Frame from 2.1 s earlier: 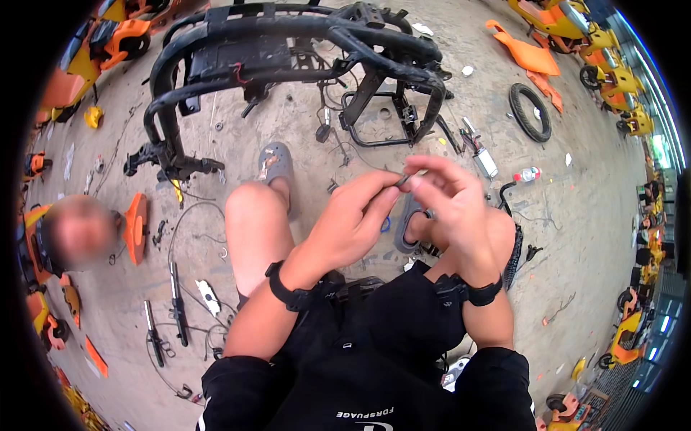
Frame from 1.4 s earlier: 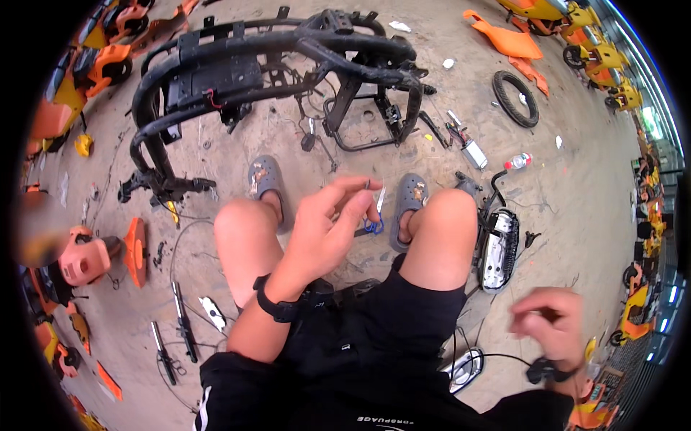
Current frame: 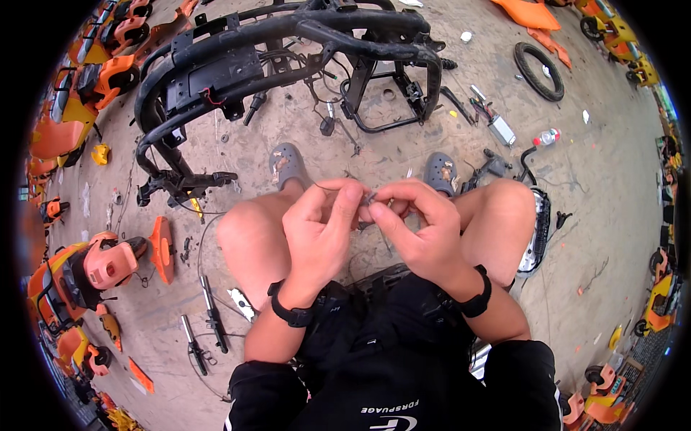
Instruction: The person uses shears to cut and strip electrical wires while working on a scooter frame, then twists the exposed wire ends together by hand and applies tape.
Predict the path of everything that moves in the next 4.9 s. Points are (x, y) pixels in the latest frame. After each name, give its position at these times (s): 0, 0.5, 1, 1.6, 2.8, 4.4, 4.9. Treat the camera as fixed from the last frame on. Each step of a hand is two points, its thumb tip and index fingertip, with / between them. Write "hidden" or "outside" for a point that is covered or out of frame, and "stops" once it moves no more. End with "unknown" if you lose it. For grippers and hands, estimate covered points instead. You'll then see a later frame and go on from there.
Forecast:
blue-handled scissors: (395, 205) (395, 205) (401, 182) (374, 81) (356, 182) (387, 187) (392, 191)
thin black wire: (368, 198) (340, 168) (321, 171) (353, 162) (357, 193) (361, 198) (361, 202)
left hand: (353, 188)/(362, 187) (331, 173)/(332, 165) (314, 181)/(316, 169) (343, 173)/(345, 166) (344, 201)/(348, 191) (348, 209)/(349, 197) (350, 212)/(353, 200)
right hand: (380, 204)/(378, 194) (399, 175)/(397, 181) (400, 207)/(408, 208) (406, 130)/(407, 121) (432, 193)/(441, 143) (445, 203)/(432, 156) (443, 203)/(431, 158)

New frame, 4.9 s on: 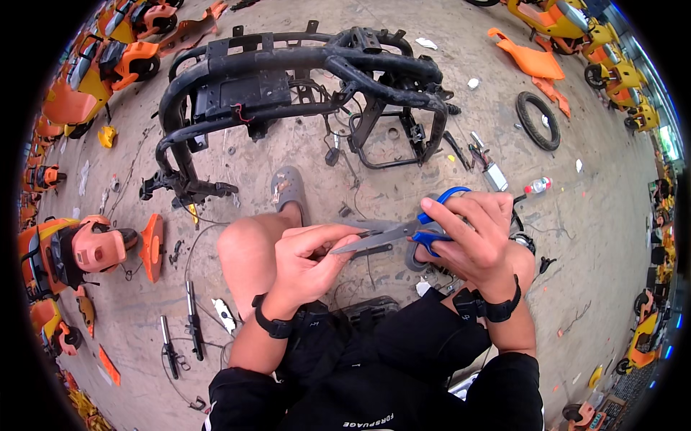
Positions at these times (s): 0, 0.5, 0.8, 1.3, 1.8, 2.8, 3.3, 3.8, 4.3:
blue-handled scissors: (409, 228) (411, 238) (411, 235) (409, 239) (407, 235) (407, 242) stops
thin black wire: (365, 234) (367, 241) (367, 240) (366, 242) (365, 241) (361, 248) (363, 248) (361, 249) (357, 247)
left hand: (354, 242)/(358, 232) (354, 244)/(356, 237) (356, 245)/(359, 238) (353, 245)/(354, 236) (353, 243)/(355, 236) (350, 249)/(351, 241) (350, 248)/(350, 241) (348, 249)/(349, 241) (344, 246)/(345, 238)
right hand: (436, 243)/(431, 203) (439, 249)/(436, 212) (439, 247)/(434, 209) (437, 249)/(433, 213) (434, 247)/(429, 211) (439, 252)/(431, 216) stops

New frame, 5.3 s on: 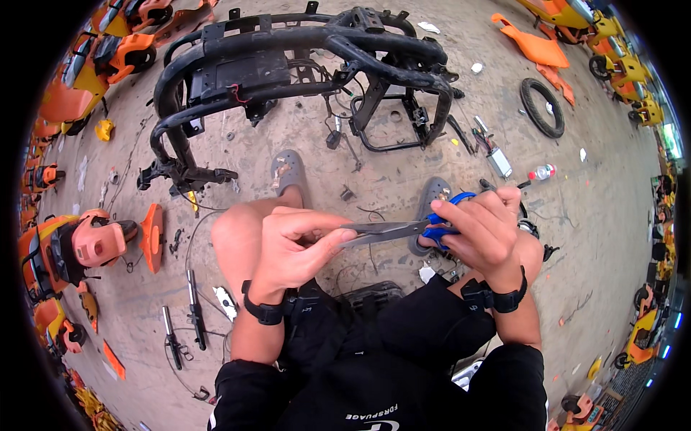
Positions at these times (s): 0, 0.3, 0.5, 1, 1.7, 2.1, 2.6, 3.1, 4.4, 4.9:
blue-handled scissors: (418, 227) (415, 228) (464, 201) (528, 169) (460, 210) (417, 234) (417, 248) (422, 243) (408, 258) (394, 247)
thin black wire: (363, 232) (361, 234) (332, 207) (345, 221) (358, 202) (357, 202) (355, 202) (348, 203) (363, 210) (354, 200)
left hand: (350, 233)/(350, 226) (347, 234)/(348, 226) (323, 213)/(324, 208) (333, 205)/(339, 215) (362, 206)/(355, 206) (349, 209)/(350, 204) (359, 209)/(351, 208) (344, 208)/(343, 209) (363, 216)/(357, 213) (350, 204)/(349, 206)
right hand: (445, 236)/(441, 203) (444, 233)/(441, 201) (469, 214)/(475, 185) (483, 175)/(496, 158) (421, 201)/(428, 196) (407, 228)/(413, 230) (404, 240)/(411, 248) (408, 237)/(413, 243) (397, 244)/(397, 250) (375, 237)/(373, 241)

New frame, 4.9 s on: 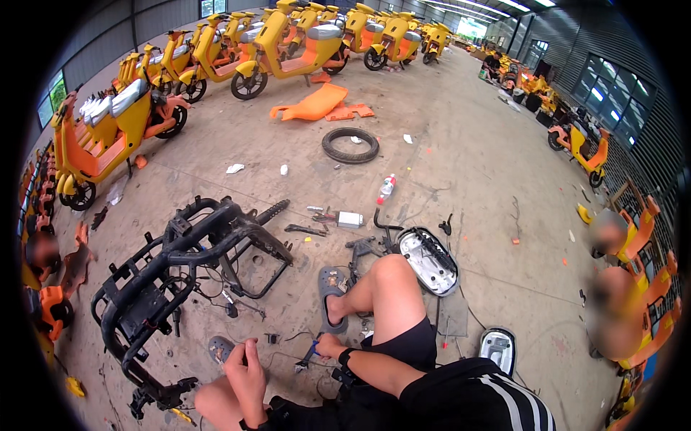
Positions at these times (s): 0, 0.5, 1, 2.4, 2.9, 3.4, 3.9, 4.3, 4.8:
blue-handled scissors: (315, 345) (306, 331) (286, 316) stops
thin black wire: (252, 340) (226, 360) (231, 362) (218, 344) (217, 340) (229, 343) stops
left hand: (250, 344)/(254, 346) (227, 360)/(238, 363) (231, 364)/(235, 358) (214, 349)/(219, 342) (215, 347)/(224, 334) (221, 346)/(232, 344) (233, 342)/(243, 349) (235, 343)/(244, 349) (224, 340)/(236, 346)
right hand: (316, 347)/(318, 351) (309, 334)/(312, 330) (298, 326)/(302, 328) (237, 322)/(238, 331) (222, 339)/(224, 346) (237, 347)/(235, 345) (251, 348)/(238, 340) (254, 348)/(236, 343) (253, 344)/(229, 340)

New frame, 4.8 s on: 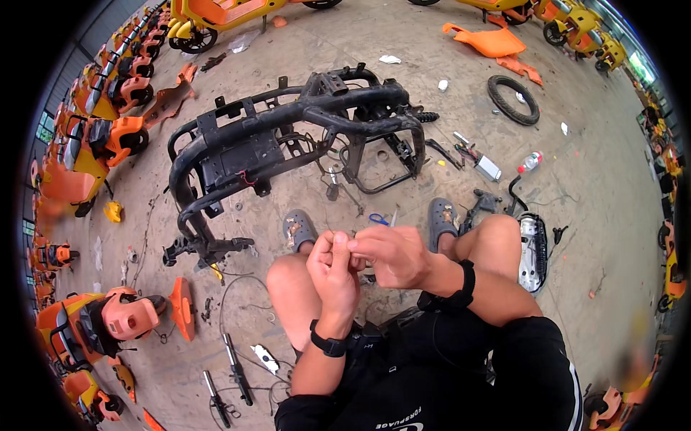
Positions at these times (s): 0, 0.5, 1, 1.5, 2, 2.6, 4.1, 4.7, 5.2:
thin black wire: (351, 239) (364, 232) (363, 228) (361, 229) (361, 233) (364, 233) (365, 238) stops
left hand: (338, 233)/(347, 246) (357, 236)/(370, 236) (361, 236)/(368, 234) (358, 237)/(362, 230) (357, 241)/(364, 236) (361, 240)/(366, 236) (362, 249)/(361, 241) (363, 249)/(363, 243) (357, 249)/(358, 245)
right hand: (368, 253)/(353, 241) (375, 230)/(371, 200) (372, 227)/(359, 209) (372, 231)/(365, 212) (373, 230)/(362, 205) (374, 232)/(366, 206) (374, 237)/(363, 224) (372, 237)/(364, 214) (368, 237)/(359, 223)

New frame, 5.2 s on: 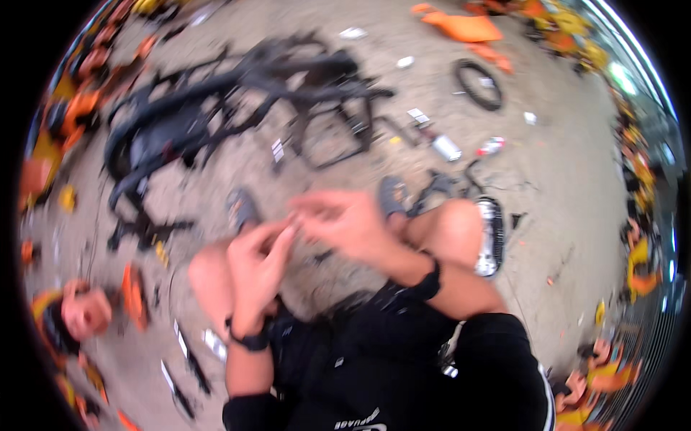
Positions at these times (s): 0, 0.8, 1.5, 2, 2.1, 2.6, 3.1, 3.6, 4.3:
thin black wire: (295, 219) (281, 219) (305, 216) (300, 214) (301, 212) (298, 216) (310, 203) (310, 217) (301, 216)
left hand: (290, 231)/(292, 227) (290, 226)/(293, 220) (293, 220)/(300, 216) (280, 211)/(286, 211) (279, 209)/(285, 210) (275, 205)/(282, 206) (298, 204)/(298, 190) (303, 218)/(294, 197) (298, 225)/(291, 210)
right hand: (301, 218)/(292, 202) (296, 222)/(286, 208) (323, 187)/(306, 204) (320, 178)/(303, 192) (321, 177)/(304, 190) (323, 173)/(307, 185) (348, 158)/(328, 172) (362, 232)/(335, 246) (311, 216)/(303, 208)

